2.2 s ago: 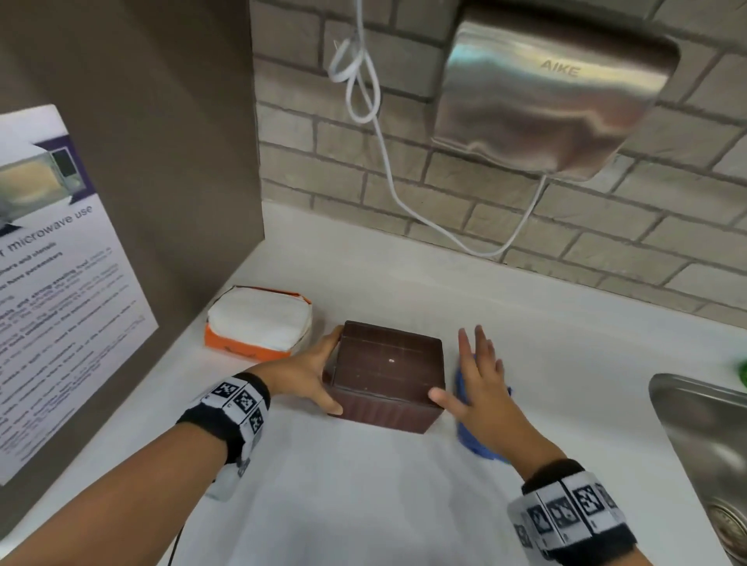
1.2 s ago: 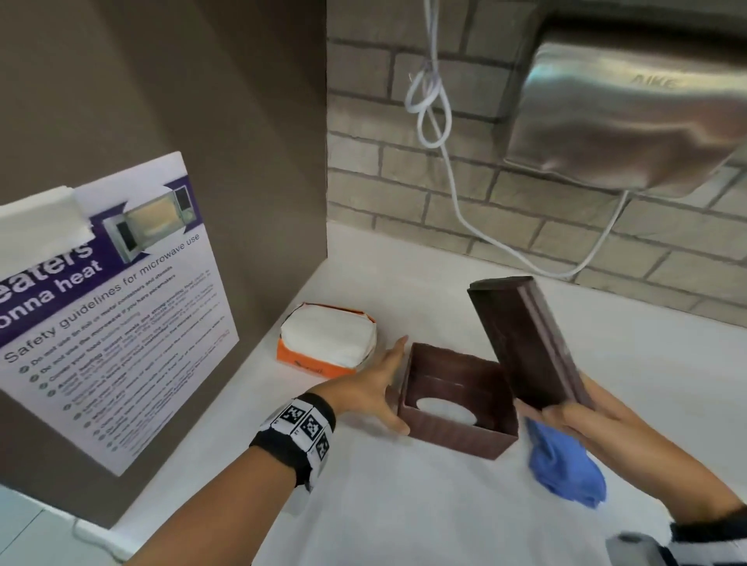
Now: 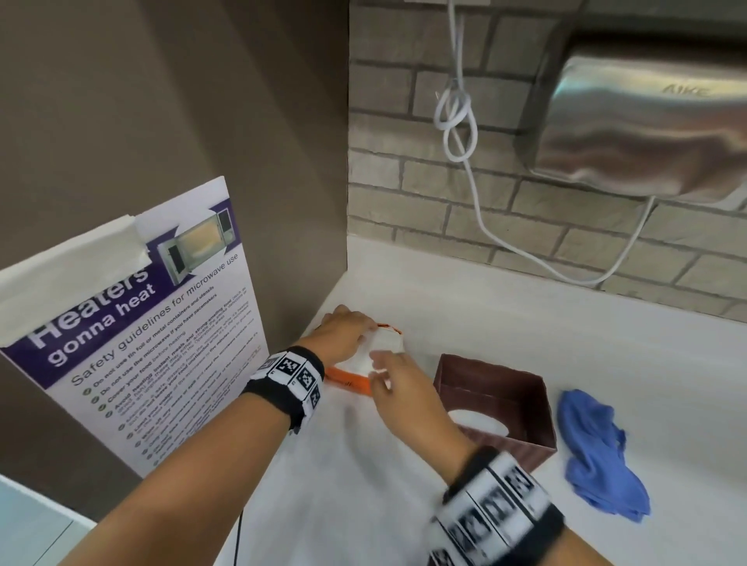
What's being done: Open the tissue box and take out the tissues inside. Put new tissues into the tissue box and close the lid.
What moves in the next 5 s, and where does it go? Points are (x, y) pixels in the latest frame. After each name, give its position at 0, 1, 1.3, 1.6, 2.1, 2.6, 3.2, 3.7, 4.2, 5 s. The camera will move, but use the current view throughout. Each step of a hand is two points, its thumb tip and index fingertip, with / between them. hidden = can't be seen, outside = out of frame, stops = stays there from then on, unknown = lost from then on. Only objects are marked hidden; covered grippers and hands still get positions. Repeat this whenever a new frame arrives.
stack of white tissues: (371, 351) (362, 353) (359, 352) (357, 354) (355, 341) (378, 288) (488, 349) (512, 397) (502, 396) (486, 381)
left hand: (352, 336)/(375, 330) (354, 366)/(362, 330) (349, 365)/(358, 337) (347, 369)/(359, 337) (350, 350)/(351, 316) (355, 260)/(336, 236) (426, 317)/(428, 312) (467, 396)/(461, 372) (470, 413)/(449, 366) (339, 337)/(346, 335)
right hand: (373, 370)/(367, 348) (375, 357)/(392, 315) (368, 362)/(381, 336) (362, 366)/(378, 343) (366, 346)/(373, 332) (411, 286)/(422, 278) (514, 323)/(528, 299) (503, 401)/(518, 376) (508, 406)/(513, 385) (358, 378)/(353, 371)

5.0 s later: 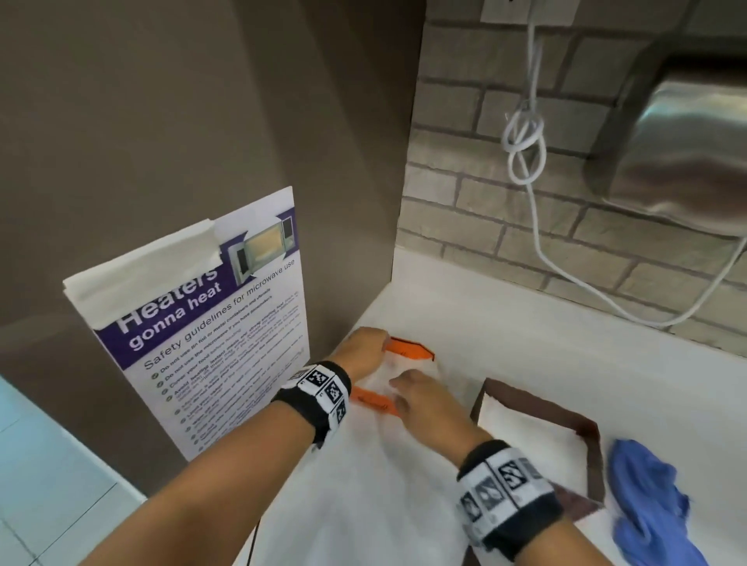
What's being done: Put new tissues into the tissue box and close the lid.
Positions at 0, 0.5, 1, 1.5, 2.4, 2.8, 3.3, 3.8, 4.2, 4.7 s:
orange tissue wrapper: (392, 376) (394, 361) (397, 374) (394, 359) (394, 359) (394, 359) (394, 357) (390, 362) stops
stack of white tissues: (392, 371) (398, 368) (396, 374) (396, 355) (406, 321) (415, 304) (447, 288) (469, 287) (483, 299) (521, 374)
left hand: (379, 349)/(386, 347) (389, 384)/(384, 364) (387, 394)/(389, 383) (367, 374)/(382, 342) (382, 337)/(375, 296) (392, 326)/(380, 287) (386, 319)/(388, 295) (391, 319)/(390, 318) (443, 301)/(456, 296) (459, 310)/(490, 320)
right hand: (395, 393)/(390, 385) (400, 387)/(396, 351) (402, 379)/(406, 356) (411, 380)/(426, 363) (423, 349)/(445, 347) (432, 324)/(448, 318) (459, 301)/(477, 287) (485, 302)/(493, 288) (509, 316)/(486, 300) (531, 380)/(523, 357)

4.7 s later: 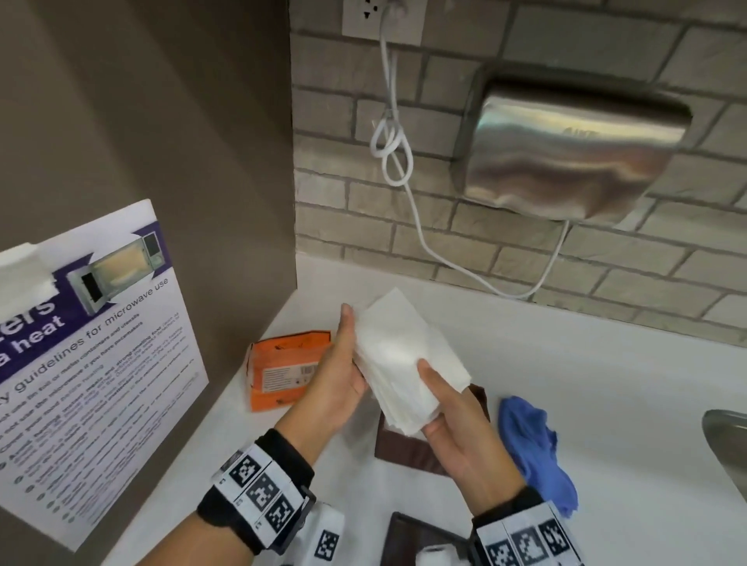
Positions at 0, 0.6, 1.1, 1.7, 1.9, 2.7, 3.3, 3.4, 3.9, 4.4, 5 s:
stack of white tissues: (406, 359) (423, 369) (427, 377) (419, 384) (417, 378) (432, 350) (447, 389) (446, 402) (441, 407) (449, 409) (439, 411)
left hand: (352, 309)/(384, 314) (421, 332)/(408, 313) (425, 351)/(419, 331) (413, 342)/(410, 331) (428, 338)/(418, 328) (395, 307)/(380, 308) (404, 364)/(415, 354) (412, 380)/(415, 363) (411, 402)/(398, 375) (419, 390)/(422, 382) (409, 400)/(420, 384)
right hand: (420, 363)/(414, 343) (427, 339)/(437, 331) (442, 336)/(446, 340) (439, 335)/(453, 338) (440, 326)/(432, 334) (444, 344)/(460, 326) (463, 380)/(472, 352) (463, 399)/(468, 371) (454, 412)/(463, 384) (470, 418)/(450, 384) (457, 421)/(447, 381)

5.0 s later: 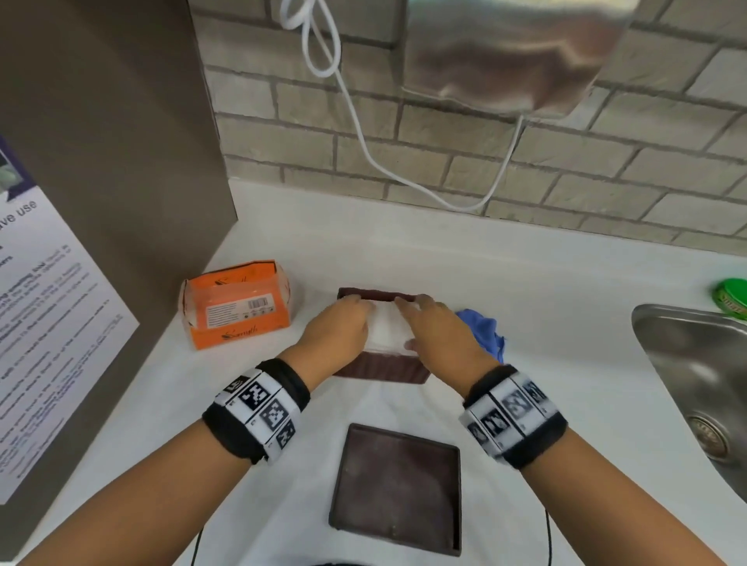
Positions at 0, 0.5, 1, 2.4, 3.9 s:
brown woven tissue box: (385, 344) (385, 344) (385, 344) (386, 354) (390, 330)
flat brown box lid: (398, 488) (396, 490) (417, 388) (388, 318) hidden
stack of white tissues: (386, 327) (386, 326) (386, 326) hidden (392, 300)
left hand: (359, 320)/(371, 305) (344, 395)/(353, 376) (350, 379)/(370, 368) (352, 303)/(334, 293) (353, 295)/(348, 269)
right hand: (407, 335)/(397, 298) (434, 490)/(427, 450) (490, 323)/(464, 347) (409, 305)/(440, 297) (433, 315)/(420, 295)

